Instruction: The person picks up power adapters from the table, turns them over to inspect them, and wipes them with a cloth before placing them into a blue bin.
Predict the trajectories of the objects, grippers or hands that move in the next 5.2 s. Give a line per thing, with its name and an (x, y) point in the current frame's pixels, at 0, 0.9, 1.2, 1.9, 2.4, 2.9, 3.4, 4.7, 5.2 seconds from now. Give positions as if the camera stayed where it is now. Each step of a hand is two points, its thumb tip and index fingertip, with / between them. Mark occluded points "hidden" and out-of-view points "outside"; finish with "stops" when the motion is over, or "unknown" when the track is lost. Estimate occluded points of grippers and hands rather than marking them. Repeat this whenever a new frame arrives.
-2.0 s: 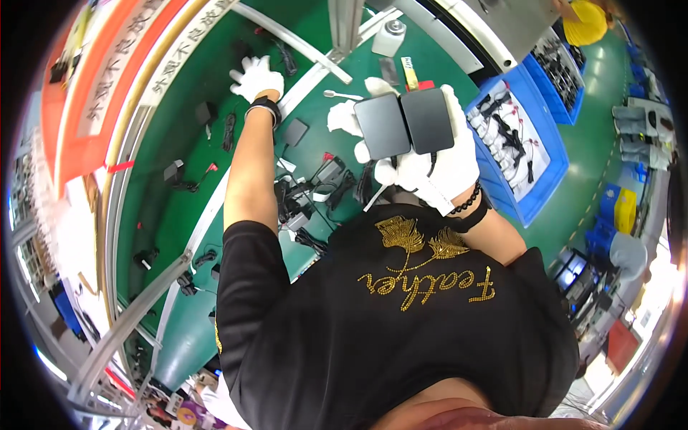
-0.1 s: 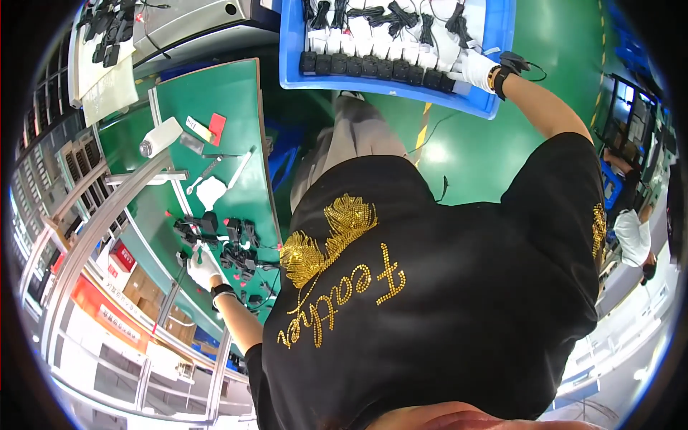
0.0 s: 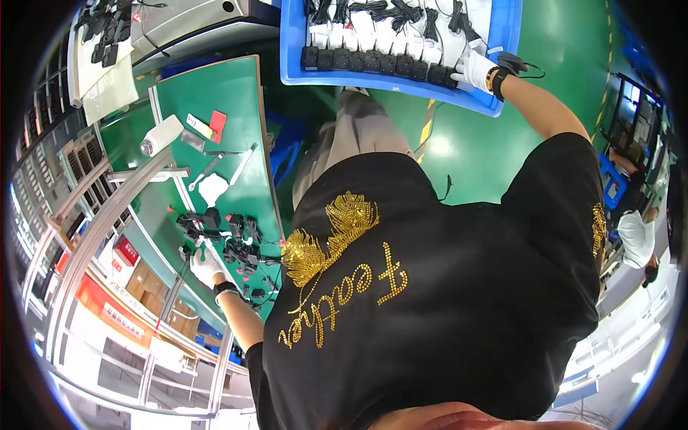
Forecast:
pair of black power adapters: (449, 78) (460, 83) (460, 81) (481, 81) (464, 87) (453, 88) stops
black power adapter: hidden hidden hidden hidden hidden hidden (188, 197) (208, 295) (209, 285)
black power adapter: hidden hidden (178, 197) (178, 197) (178, 197) (178, 197) (178, 197) (175, 267) (191, 260)
left hand: (206, 245)/(200, 246) (211, 244)/(206, 243) (218, 238)/(214, 236) (225, 250)/(223, 248) (220, 235)/(217, 233) (215, 227)/(212, 229) (193, 197)/(185, 197) (208, 298)/(198, 283) (210, 288)/(196, 274)
right hand: (467, 76)/(455, 73) (472, 79)/(465, 77) (479, 72)/(474, 64) (478, 76)/(474, 71) (470, 68)/(475, 70) (489, 61)/(484, 59) (261, 109)/(250, 97) (179, 278)/(182, 268) (199, 266)/(171, 254)

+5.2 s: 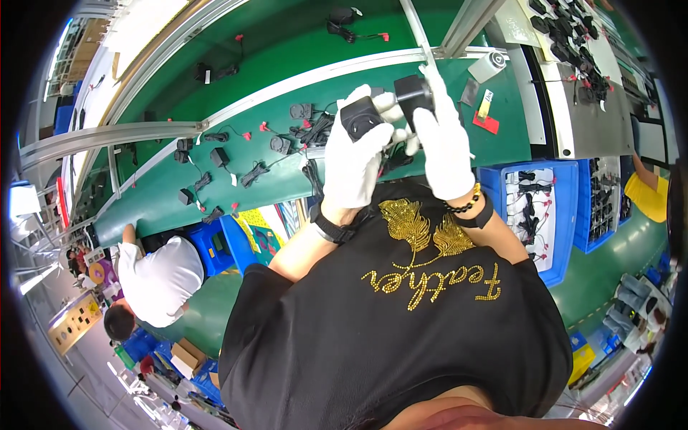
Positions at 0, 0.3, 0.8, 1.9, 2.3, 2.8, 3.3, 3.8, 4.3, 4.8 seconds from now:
black power adapter: (361, 118) (361, 120) (375, 137) (391, 117) (457, 93) (453, 117) (517, 174) hidden hidden hidden
black power adapter: (414, 99) (400, 110) (412, 141) (427, 108) (478, 108) (483, 134) (521, 194) hidden hidden hidden
left hand: (383, 131)/(366, 92) (392, 130)/(365, 89) (382, 141)/(409, 118) (430, 140)/(407, 92) (425, 90)/(433, 69) (389, 40)/(398, 28) (344, 43)/(350, 43) (310, 83)/(309, 77) (310, 145)/(304, 135) (370, 94)/(366, 83)
right hand: (418, 116)/(431, 72) (406, 140)/(425, 93) (405, 169)/(386, 115) (411, 158)/(454, 95) (477, 106)/(478, 76) (510, 129)/(473, 94) (541, 205)/(524, 160) (539, 198)/(545, 172) (506, 184)/(503, 170) (519, 174)/(527, 163)

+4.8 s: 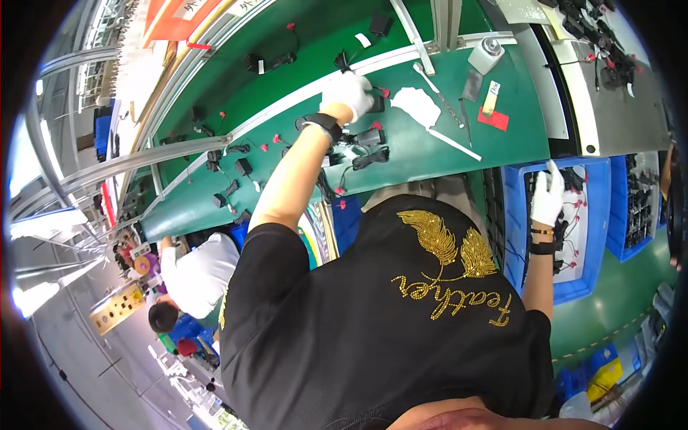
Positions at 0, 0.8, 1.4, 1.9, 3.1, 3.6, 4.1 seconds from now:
black power adapter: (373, 102) (238, 126) (271, 121) (305, 144) (325, 127) (383, 80) (404, 108)
black power adapter: (381, 24) (358, 35) (333, 50) (351, 121) (346, 100) (400, 81) (430, 113)
black power adapter: (252, 62) (252, 62) (252, 62) (252, 62) (252, 62) (276, 54) (305, 47)
left hand: (371, 98)/(368, 87) (235, 125)/(258, 99) (265, 117)/(289, 97) (312, 127)/(315, 112) (377, 132)/(340, 93) (327, 35)/(323, 17) (336, 44)/(333, 39)
right hand: (541, 175)/(550, 161) (386, 28)/(395, 14) (366, 37)/(349, 32) (370, 126)/(368, 83) (372, 149)/(378, 88) (452, 71)/(400, 62) (479, 111)/(429, 96)

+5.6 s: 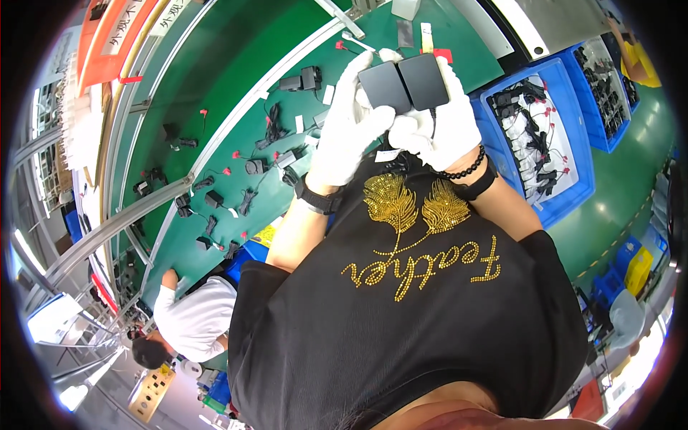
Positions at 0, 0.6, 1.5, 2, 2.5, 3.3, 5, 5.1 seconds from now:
black power adapter: (384, 89) (391, 92) (462, 108) (567, 108) (495, 110) (507, 111) hidden hidden
black power adapter: (424, 82) (423, 88) (484, 111) (575, 119) (508, 108) (518, 104) hidden hidden
black power adapter: (310, 77) (310, 77) (310, 77) (310, 77) (310, 77) (310, 77) (267, 84) (269, 85)
black power adapter: (290, 83) (290, 83) (290, 83) (290, 83) (290, 83) (290, 83) (268, 117) (277, 119)
left hand: (395, 109)/(372, 57) (414, 102)/(398, 58) (482, 131)/(467, 91) (462, 118)/(450, 94) (403, 163)/(394, 145) (302, 112)/(290, 94) (297, 106)/(251, 95) (310, 106)/(260, 87)
right hand: (416, 112)/(412, 67) (433, 95)/(401, 79) (489, 107)/(461, 113) (565, 132)/(564, 93) (505, 129)/(493, 116) (513, 119)/(522, 93) (286, 97)/(271, 62) (280, 107)/(267, 62)

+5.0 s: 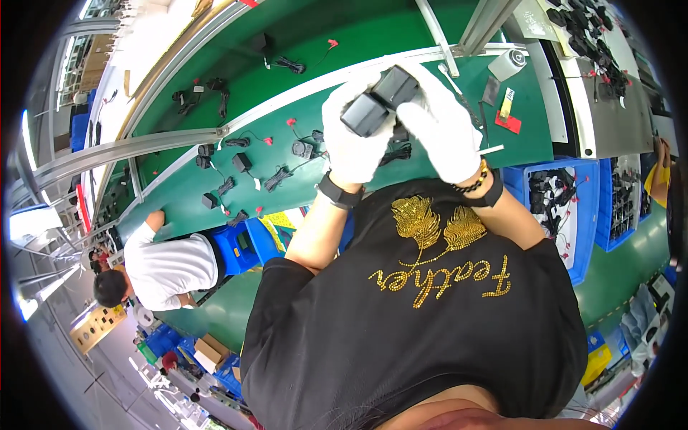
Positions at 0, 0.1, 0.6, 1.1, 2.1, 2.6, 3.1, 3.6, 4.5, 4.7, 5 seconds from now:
black power adapter: (396, 87) (405, 93) (443, 107) (356, 115) (427, 227) (432, 232) (426, 235) (435, 243) (422, 220) (425, 217) (420, 208)
black power adapter: (364, 114) (376, 121) (415, 134) (322, 133) (410, 194) (420, 198) (415, 206) (423, 212) (405, 194) (407, 192) (402, 183)
thin white stick tool: (490, 149) (490, 149) (490, 149) (490, 149) (460, 163) (460, 163) (461, 164) (468, 162) hidden hidden hidden
left hand: (394, 116)/(361, 85) (408, 124)/(378, 83) (438, 137)/(419, 100) (362, 137)/(335, 106) (408, 227)/(430, 199) (411, 232)/(436, 206) (406, 240)/(424, 215) (408, 247)/(432, 217) (402, 226)/(422, 193) (399, 225)/(425, 194) (391, 200)/(416, 177)
right hand: (401, 107)/(399, 66) (398, 115)/(403, 66) (445, 108)/(437, 90) (492, 89)/(492, 79) (466, 206)/(465, 199) (464, 200)/(471, 191) (469, 199)/(467, 181) (467, 222)/(471, 203) (458, 188)/(467, 178) (451, 176)/(454, 166) (447, 152)/(436, 143)

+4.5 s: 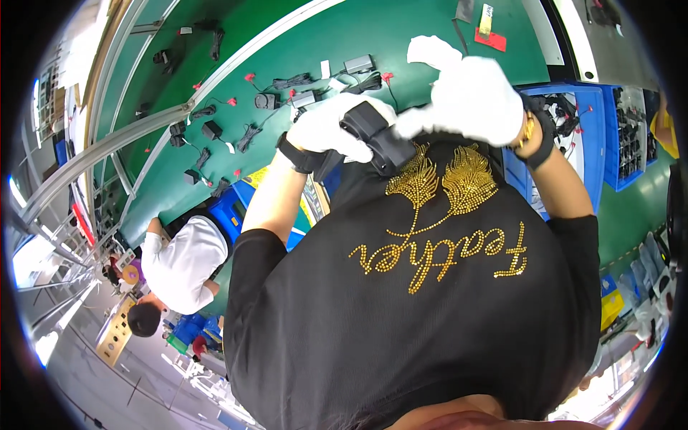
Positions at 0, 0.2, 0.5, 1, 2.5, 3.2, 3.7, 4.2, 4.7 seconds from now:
black power adapter: (391, 149) (394, 146) (390, 136) (368, 65) outside (456, 9) (432, 16) (430, 42) (438, 77)
black power adapter: (364, 121) (367, 119) (364, 111) (338, 78) (406, 12) (406, 11) (386, 25) (390, 60) (404, 96)
black power adapter: hidden hidden hidden (199, 15) (199, 15) (199, 15) (240, 9) (298, 17) (298, 17)
white wiping cloth: (432, 51) (432, 51) hidden hidden hidden hidden hidden hidden (428, 32)
left hand: (369, 160)/(389, 119) (367, 159)/(394, 121) (355, 132)/(383, 103) (337, 64)/(363, 56) outside outside (269, 20)/(271, 17) (339, 34)/(335, 11) (435, 38)/(436, 37)
right hand: (433, 108)/(443, 96) (424, 97)/(427, 85) (420, 74)/(406, 66) (382, 51)/(351, 14) (391, 22)/outside outside outside (459, 19)/(388, 24) (463, 56)/(425, 41)

